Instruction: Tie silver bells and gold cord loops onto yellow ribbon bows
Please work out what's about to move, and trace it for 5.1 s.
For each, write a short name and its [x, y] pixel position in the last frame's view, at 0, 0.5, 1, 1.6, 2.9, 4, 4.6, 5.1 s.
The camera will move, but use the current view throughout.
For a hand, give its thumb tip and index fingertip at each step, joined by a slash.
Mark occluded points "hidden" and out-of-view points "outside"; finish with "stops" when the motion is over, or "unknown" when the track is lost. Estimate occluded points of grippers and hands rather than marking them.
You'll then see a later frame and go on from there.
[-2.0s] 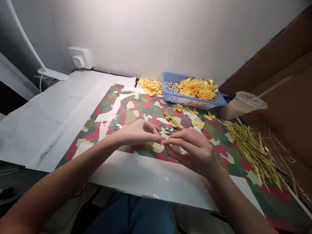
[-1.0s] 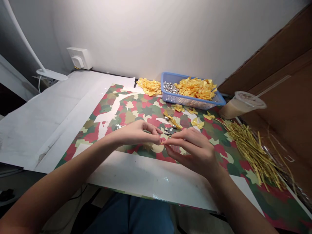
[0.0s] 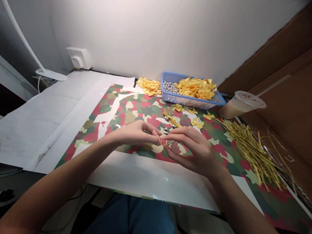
thin gold cord: [161, 142] [160, 143] [160, 141] [160, 141] [167, 138] stops
left hand: [161, 144]/[159, 146] [157, 142]/[155, 146] [157, 140]/[154, 144] [158, 140]/[156, 143] [164, 129]/[163, 133] [164, 130]/[163, 133] [164, 131]/[163, 134] [162, 129]/[162, 131]
right hand: [167, 143]/[163, 142] [162, 144]/[162, 141] [162, 142]/[161, 144] [162, 141]/[162, 143] [171, 133]/[172, 135] stops

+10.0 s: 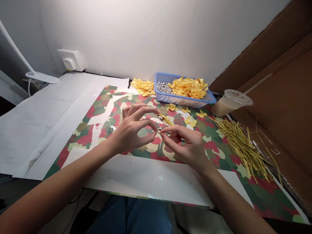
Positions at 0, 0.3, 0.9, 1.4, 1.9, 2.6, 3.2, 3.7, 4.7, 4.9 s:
left hand: [156, 128]/[154, 132] [155, 131]/[156, 131] [157, 131]/[155, 132] [155, 130]/[154, 133] [156, 130]/[155, 133] [156, 131]/[157, 134] [156, 131]/[158, 132] [156, 131]/[160, 133] [159, 134]/[159, 139] [158, 135]/[160, 140]
right hand: [163, 134]/[161, 135] [164, 134]/[162, 135] [163, 135]/[160, 136] [163, 135]/[160, 136] [163, 136]/[159, 136] [162, 136]/[159, 137] [162, 135]/[160, 137] [161, 135]/[161, 138] [162, 136]/[161, 139] [162, 136]/[162, 142]

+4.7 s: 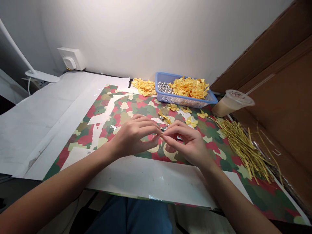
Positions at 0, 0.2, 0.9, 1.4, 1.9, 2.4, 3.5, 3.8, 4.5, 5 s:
thin gold cord: [161, 138] [162, 138] [162, 139] [163, 133] [162, 129] hidden hidden hidden hidden hidden
yellow ribbon bow with silver bell: [168, 121] [168, 121] [168, 121] [168, 121] [168, 121] [168, 121] [158, 133] [157, 133] [159, 126] [159, 126]
left hand: [160, 135]/[160, 139] [159, 135]/[161, 140] [157, 135]/[162, 134] [159, 131]/[161, 133] [158, 127]/[157, 130] [157, 128]/[155, 132] [158, 132]/[159, 131] [156, 129]/[155, 131] [147, 115]/[146, 116] [138, 79]/[139, 80]
right hand: [163, 136]/[162, 140] [163, 137]/[164, 142] [165, 138]/[165, 141] [165, 133]/[164, 137] [166, 131]/[164, 133] [187, 105]/[183, 110] [162, 132]/[161, 130] [162, 134]/[162, 132] [195, 104]/[199, 103] [194, 104]/[195, 104]

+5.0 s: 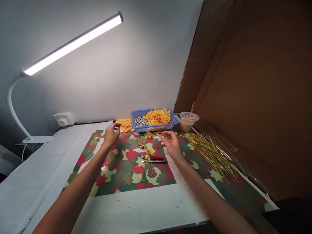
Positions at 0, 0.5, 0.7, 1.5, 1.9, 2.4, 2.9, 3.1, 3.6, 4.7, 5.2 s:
yellow ribbon bow: hidden [124, 133] [123, 142] [125, 147] [127, 154] [132, 166] [135, 166] [136, 166] [137, 171] [136, 166] [133, 163]
left hand: [120, 126]/[122, 125] [124, 133]/[122, 131] [121, 136]/[122, 137] [126, 143]/[121, 145] [126, 154]/[122, 155] [129, 167]/[127, 169] [130, 165]/[128, 169] [130, 166]/[130, 170] [132, 168]/[134, 169] [132, 166]/[134, 165] [130, 162]/[131, 166]
right hand: [160, 135]/[163, 134] [159, 136]/[162, 134] [158, 136]/[161, 134] [156, 138]/[158, 138] [153, 142]/[154, 143] [138, 169]/[137, 167] [137, 165]/[141, 170] [138, 164]/[142, 170] [138, 170]/[138, 170] [138, 168]/[141, 165] [139, 162]/[141, 161]

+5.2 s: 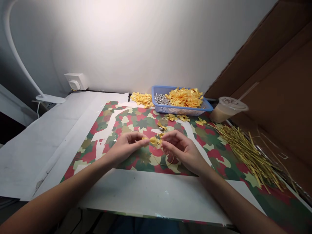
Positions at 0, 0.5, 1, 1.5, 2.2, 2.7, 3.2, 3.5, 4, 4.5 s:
yellow ribbon bow with silver bell: [160, 138] [160, 138] [160, 138] [160, 138] [167, 136] [165, 145] [157, 141] [159, 138] [145, 151] [144, 158]
yellow ribbon bow: [153, 141] [138, 125] [141, 128] [141, 130] [143, 133] [154, 153] [154, 150] [155, 149] [153, 143] [152, 154]
left hand: [151, 139]/[149, 144] [137, 124]/[139, 127] [138, 126]/[139, 131] [140, 128]/[138, 134] [143, 130]/[140, 137] [152, 150]/[149, 153] [152, 148]/[150, 151] [153, 147]/[150, 151] [151, 140]/[150, 145] [152, 153]/[150, 154]
right hand: [163, 142]/[162, 141] [172, 131]/[172, 134] [166, 157]/[164, 159] [170, 149]/[168, 152] [166, 139]/[161, 136] [170, 144]/[164, 144] [164, 142]/[163, 145] [164, 140]/[165, 141] [156, 145]/[156, 145] [154, 161]/[155, 157]

